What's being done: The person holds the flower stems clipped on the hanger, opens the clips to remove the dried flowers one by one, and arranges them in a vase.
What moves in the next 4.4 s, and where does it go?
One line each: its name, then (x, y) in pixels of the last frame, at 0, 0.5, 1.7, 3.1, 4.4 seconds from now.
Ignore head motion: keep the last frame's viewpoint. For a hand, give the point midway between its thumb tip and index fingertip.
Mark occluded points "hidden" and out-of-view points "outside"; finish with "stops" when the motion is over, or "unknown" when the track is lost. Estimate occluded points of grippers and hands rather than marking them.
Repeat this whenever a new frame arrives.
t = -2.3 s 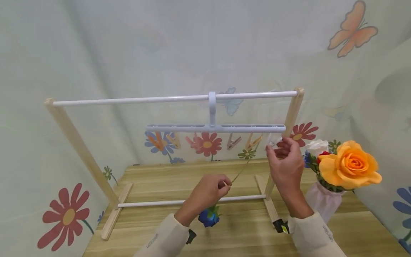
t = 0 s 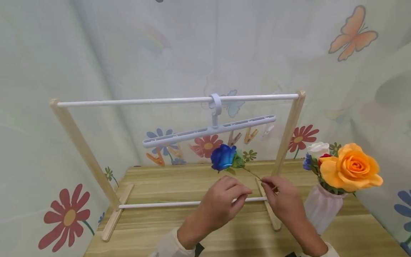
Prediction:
blue rose with green stem: (227, 158) (277, 133) (375, 98) (340, 135) (336, 171)
left hand: (244, 191) (264, 194) (301, 194) (310, 193) (310, 194)
right hand: (257, 181) (293, 168) (350, 144) (337, 157) (332, 178)

